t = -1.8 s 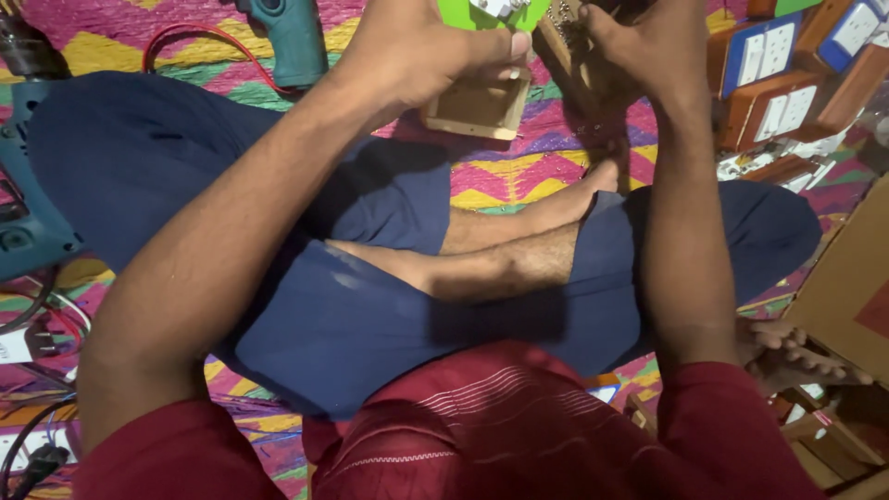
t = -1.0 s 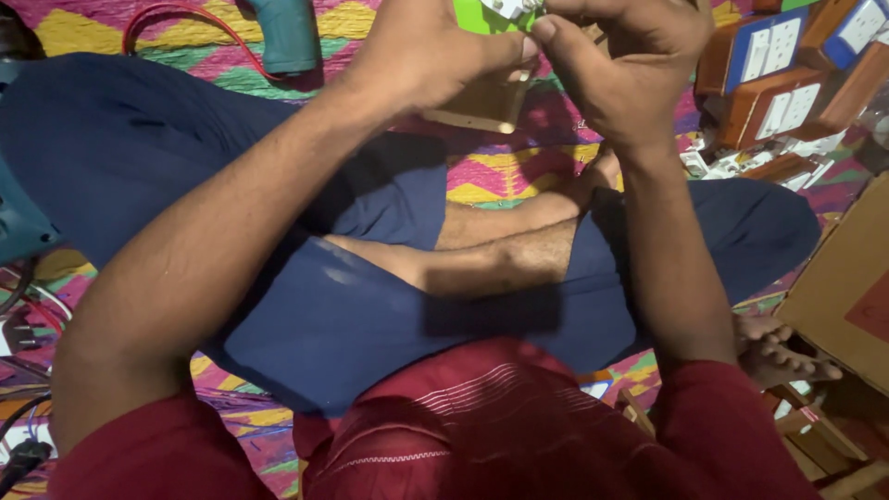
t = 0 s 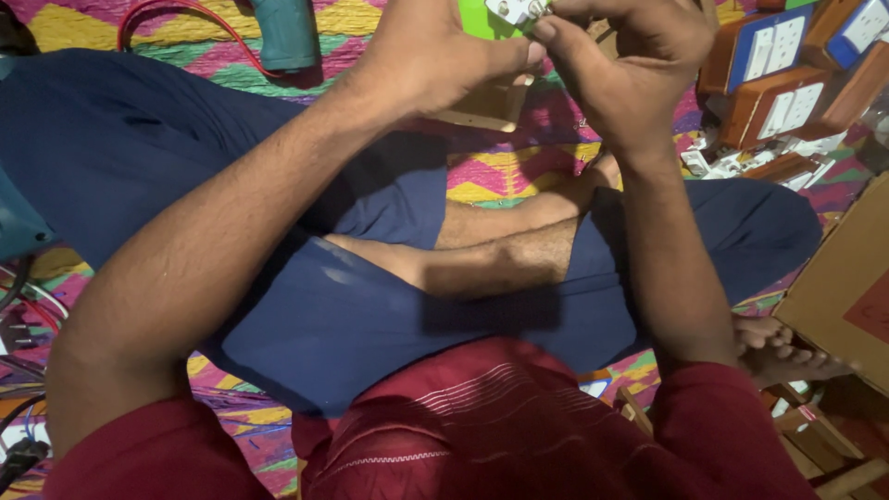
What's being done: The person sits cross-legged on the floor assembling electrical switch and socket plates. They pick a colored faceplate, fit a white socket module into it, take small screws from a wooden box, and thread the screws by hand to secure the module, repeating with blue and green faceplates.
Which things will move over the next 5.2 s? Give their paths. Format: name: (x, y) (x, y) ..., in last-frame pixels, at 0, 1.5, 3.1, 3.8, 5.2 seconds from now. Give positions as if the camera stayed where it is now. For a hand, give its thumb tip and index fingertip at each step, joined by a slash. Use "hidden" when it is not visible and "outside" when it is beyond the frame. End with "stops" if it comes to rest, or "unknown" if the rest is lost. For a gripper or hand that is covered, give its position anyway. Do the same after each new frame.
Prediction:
green faceplate with white socket: (497, 15) (506, 16) (529, 2) (546, 24) (490, 0)
left hand: (538, 55)/(524, 36) (542, 54)/(539, 37) (557, 63)/(551, 29) unknown
right hand: (544, 12)/(558, 9) (556, 13)/(562, 3) (654, 40)/(572, 36) outside/(597, 11) (605, 88)/(605, 66)

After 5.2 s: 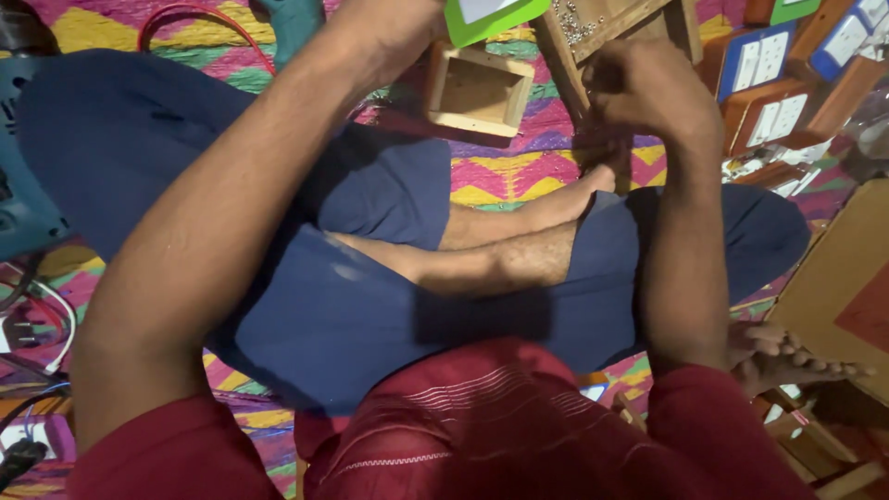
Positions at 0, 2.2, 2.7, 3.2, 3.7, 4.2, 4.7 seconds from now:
green faceplate with white socket: (493, 14) (532, 34) (508, 20) (483, 20) (497, 35) (501, 48) (503, 51)
left hand: outside/(477, 6) (515, 55)/(535, 40) outside/(494, 3) (513, 7)/outside (524, 35)/(516, 19) (527, 52)/(524, 27) (524, 59)/(520, 30)
right hand: (602, 99)/(602, 79) (612, 18)/(606, 31) unknown

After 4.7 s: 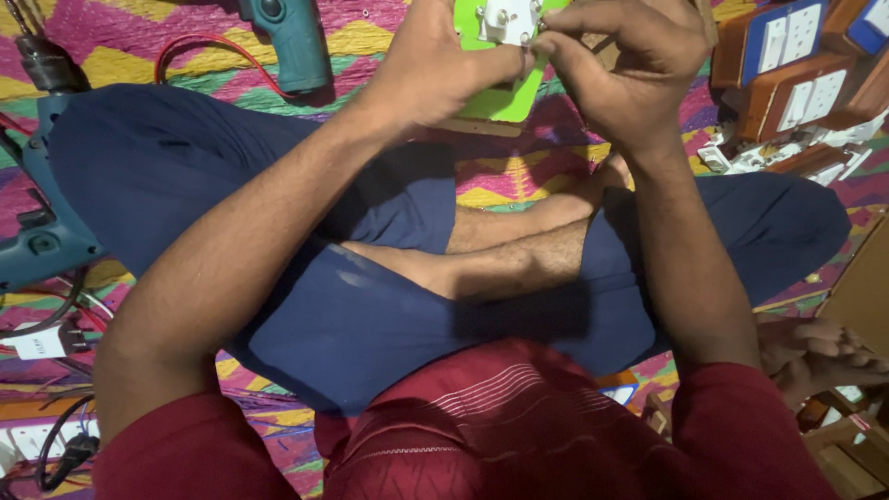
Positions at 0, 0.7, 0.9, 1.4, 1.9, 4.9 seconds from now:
green faceplate with white socket: (500, 53) (496, 49) (496, 51) (541, 23) (537, 7) outside
left hand: (523, 59)/(519, 30) (519, 47)/(515, 30) (518, 51)/(514, 27) (491, 37)/outside outside outside
right hand: (546, 33)/(559, 22) (618, 33)/(562, 38) (617, 33)/(561, 40) (571, 15)/(575, 51) (571, 21)/(560, 12) outside

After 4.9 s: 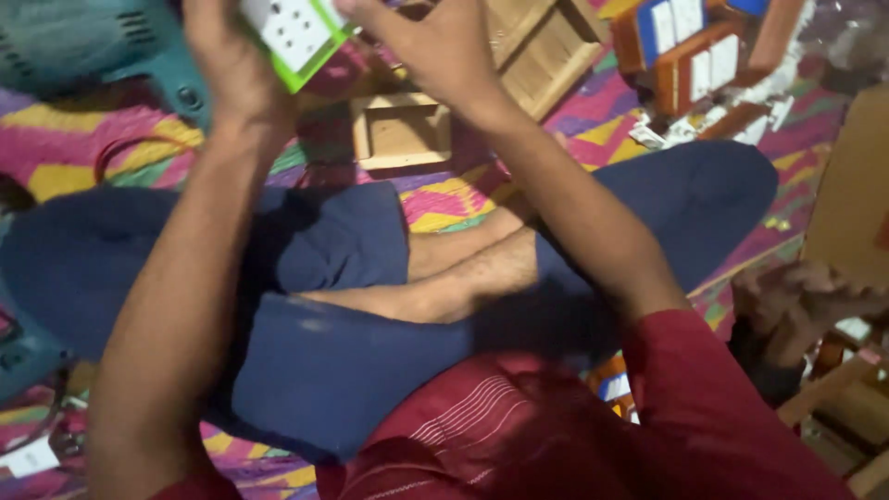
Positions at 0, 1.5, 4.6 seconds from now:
right hand: outside/(348, 6) (345, 16)/(341, 12) outside

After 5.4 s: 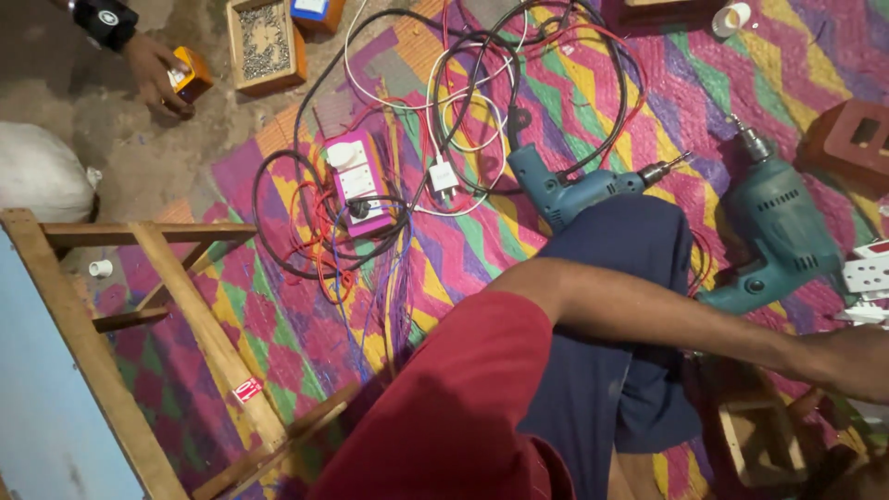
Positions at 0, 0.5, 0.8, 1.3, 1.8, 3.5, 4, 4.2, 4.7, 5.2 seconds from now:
green faceplate with white socket: hidden (879, 411) (883, 401) outside outside hidden hidden hidden outside (834, 445)
smaller blue-teal electric drill: (586, 194) (586, 194) (586, 194) (586, 194) (601, 165) (577, 153) (578, 152) (583, 149) (570, 173) (570, 173)
right hand: (876, 403)/(854, 398) outside outside outside outside unknown

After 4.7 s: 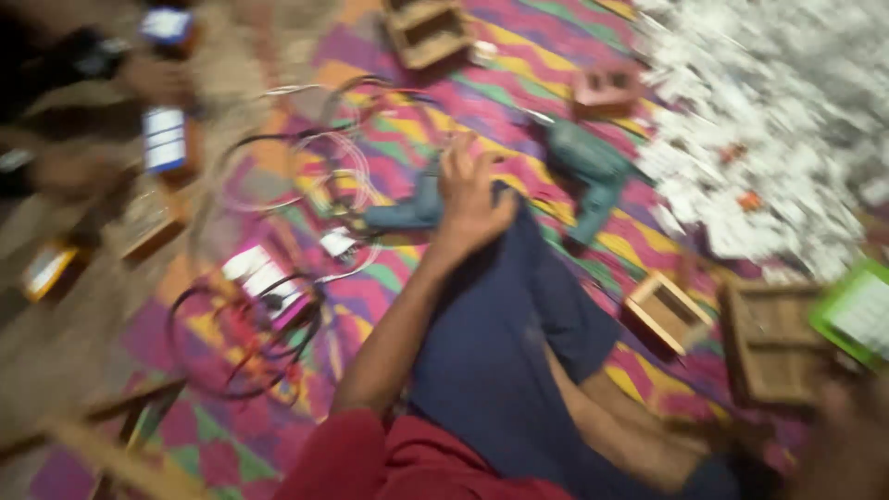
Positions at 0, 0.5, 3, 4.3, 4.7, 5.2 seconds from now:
green faceplate with white socket: (858, 314) (709, 308) (701, 306) hidden hidden hidden
left hand: (516, 197)/(505, 155) (729, 310)/(715, 288) (704, 288)/(688, 284) (744, 341)/(739, 312) (744, 339)/(738, 317) (744, 335)/(735, 319)
right hand: (881, 320)/(838, 302) (746, 320)/(742, 313) (768, 366)/(768, 361) (690, 320)/(707, 319) (691, 319)/(705, 318) (704, 327)/(716, 325)

